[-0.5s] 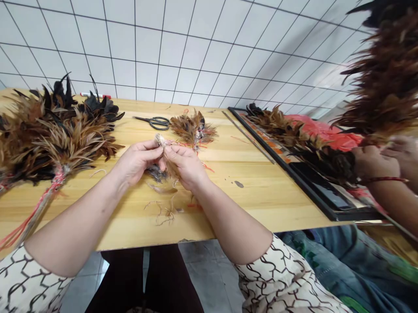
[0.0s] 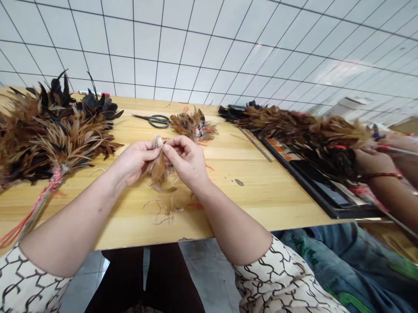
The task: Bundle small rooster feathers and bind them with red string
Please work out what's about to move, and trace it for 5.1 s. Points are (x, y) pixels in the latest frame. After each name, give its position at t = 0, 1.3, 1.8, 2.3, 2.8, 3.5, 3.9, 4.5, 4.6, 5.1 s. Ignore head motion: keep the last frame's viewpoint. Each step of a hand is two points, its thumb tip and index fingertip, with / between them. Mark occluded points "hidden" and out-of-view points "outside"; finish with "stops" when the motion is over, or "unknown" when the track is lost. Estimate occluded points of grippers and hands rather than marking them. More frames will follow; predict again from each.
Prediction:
small tuft of light brown feathers: (158, 162) (160, 154) (161, 153) (161, 154) (160, 150) (160, 149) (162, 147) (161, 149) (162, 150) (164, 158)
left hand: (168, 149)/(165, 150) (163, 150)/(159, 153) (159, 148)/(160, 150) (159, 151)/(159, 154) (160, 147)/(154, 156) (162, 149)/(154, 155) (164, 146)/(157, 151) (154, 148)/(153, 152) (155, 149)/(157, 153) (159, 157)/(163, 160)
right hand: (160, 143)/(166, 148) (164, 149)/(162, 151) (166, 151)/(163, 155) (166, 152)/(164, 157) (166, 153)/(164, 156) (160, 152)/(164, 156) (167, 141)/(175, 145) (180, 131)/(188, 140) (169, 141)/(175, 145) (158, 163)/(168, 168)

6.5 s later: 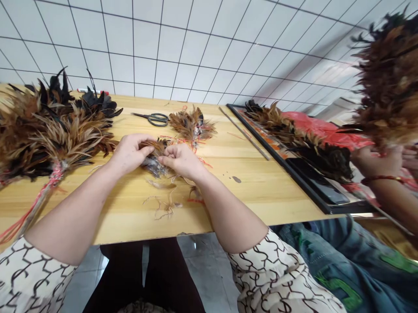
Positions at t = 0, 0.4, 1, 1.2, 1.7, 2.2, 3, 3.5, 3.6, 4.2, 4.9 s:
bunch of grey and dark feathers: (155, 163) (158, 162) (157, 156) (157, 154) (162, 154) (157, 157) stops
left hand: (152, 148)/(157, 145) (154, 162)/(151, 162) (149, 161)/(157, 158) (148, 155)/(154, 154) (159, 148)/(160, 146) (164, 159)/(159, 159) (155, 174)/(151, 173) (153, 180)/(137, 175) (156, 173)/(139, 170) (158, 158)/(150, 161) (151, 148)/(150, 152)
right hand: (157, 159)/(169, 163) (163, 157)/(167, 163) (162, 153)/(164, 157) (159, 153)/(165, 158) (174, 129)/(171, 142) (171, 140)/(167, 140) (165, 145)/(167, 146) (169, 144)/(183, 154) (168, 145)/(182, 155) (169, 148)/(180, 156) (174, 141)/(181, 152)

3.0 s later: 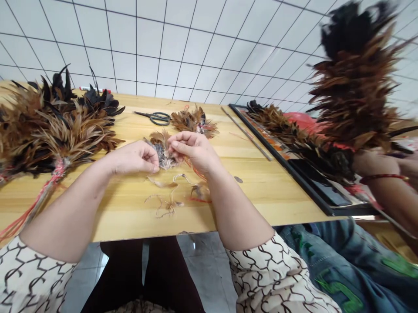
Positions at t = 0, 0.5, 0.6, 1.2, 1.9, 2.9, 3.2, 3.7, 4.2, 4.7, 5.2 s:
small tuft of light brown feathers: (161, 141) (161, 141) (161, 141) (161, 141) (161, 141) (170, 140) (172, 133) (166, 134) (168, 132) (169, 131) (165, 131)
left hand: (157, 172)/(153, 171) (155, 179)/(139, 173) (158, 172)/(141, 169) (160, 156)/(152, 160) (153, 147)/(153, 151) (159, 152)/(156, 156) (162, 150)/(161, 154) (173, 150)/(162, 150) (166, 148)/(160, 151) (166, 151)/(162, 151) (157, 146)/(159, 148)
right hand: (168, 144)/(170, 144) (172, 143)/(185, 153) (170, 144)/(185, 154) (171, 146)/(182, 155) (176, 139)/(183, 151) (172, 149)/(181, 155) (169, 142)/(181, 151) (159, 145)/(170, 154) (159, 147)/(171, 152) (159, 144)/(172, 150) (158, 143)/(172, 150)

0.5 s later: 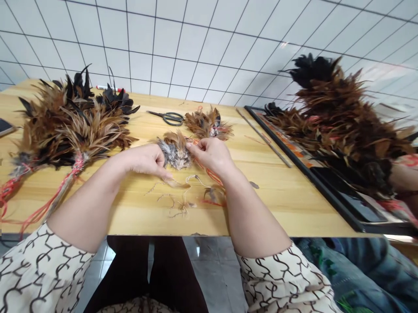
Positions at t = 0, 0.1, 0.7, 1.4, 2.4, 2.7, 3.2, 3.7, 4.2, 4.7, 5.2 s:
small tuft of light brown feathers: (176, 143) (176, 143) (176, 143) (176, 143) (185, 141) (189, 134) (183, 134) stops
left hand: (169, 179)/(153, 172) (171, 172)/(155, 168) (174, 157)/(166, 160) (168, 147)/(167, 151) (173, 152)/(170, 156) (176, 150)/(175, 155) (189, 151)/(177, 151) (181, 149)/(175, 152) (181, 152)/(177, 152) (172, 147)/(174, 148) (181, 153)/(180, 157)
right hand: (185, 144)/(199, 155) (184, 145)/(199, 155) (184, 147)/(195, 156) (191, 141)/(197, 153) (185, 150)/(195, 157) (184, 143)/(196, 152) (175, 145)/(184, 155) (175, 147)/(186, 153) (175, 144)/(186, 151) (174, 143)/(187, 151) (173, 145)/(182, 151)

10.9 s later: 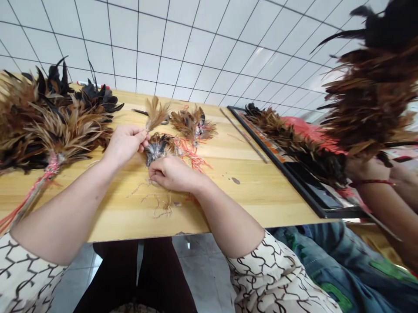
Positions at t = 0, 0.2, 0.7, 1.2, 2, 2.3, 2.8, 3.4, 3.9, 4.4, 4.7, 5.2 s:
small tuft of light brown feathers: (155, 116) (157, 117) (165, 124) (164, 123) (169, 126) (169, 127) (160, 123) (150, 113) (154, 118) (161, 118) (169, 122) (179, 132)
single tan feather: (157, 183) (154, 174) (164, 136) (170, 127) hidden hidden hidden hidden hidden hidden hidden hidden
left hand: (148, 133)/(150, 140) (150, 135)/(152, 141) (158, 144)/(159, 148) (154, 140)/(156, 147) (155, 144)/(156, 153) (160, 147)/(157, 155) (161, 141)/(157, 148) (147, 135)/(152, 137) (153, 139)/(156, 140) (155, 135)/(157, 141) (154, 137)/(157, 145) (160, 146)/(161, 157)
right hand: (156, 176)/(156, 181) (157, 166)/(156, 171) (163, 148)/(165, 149) (167, 142)/(170, 144) (157, 149)/(159, 151) (158, 151)/(160, 152) (154, 152)/(154, 149) (151, 159)/(143, 146) (154, 150)/(155, 148) (164, 147)/(165, 149) (160, 151)/(161, 149) (161, 145)/(166, 147)

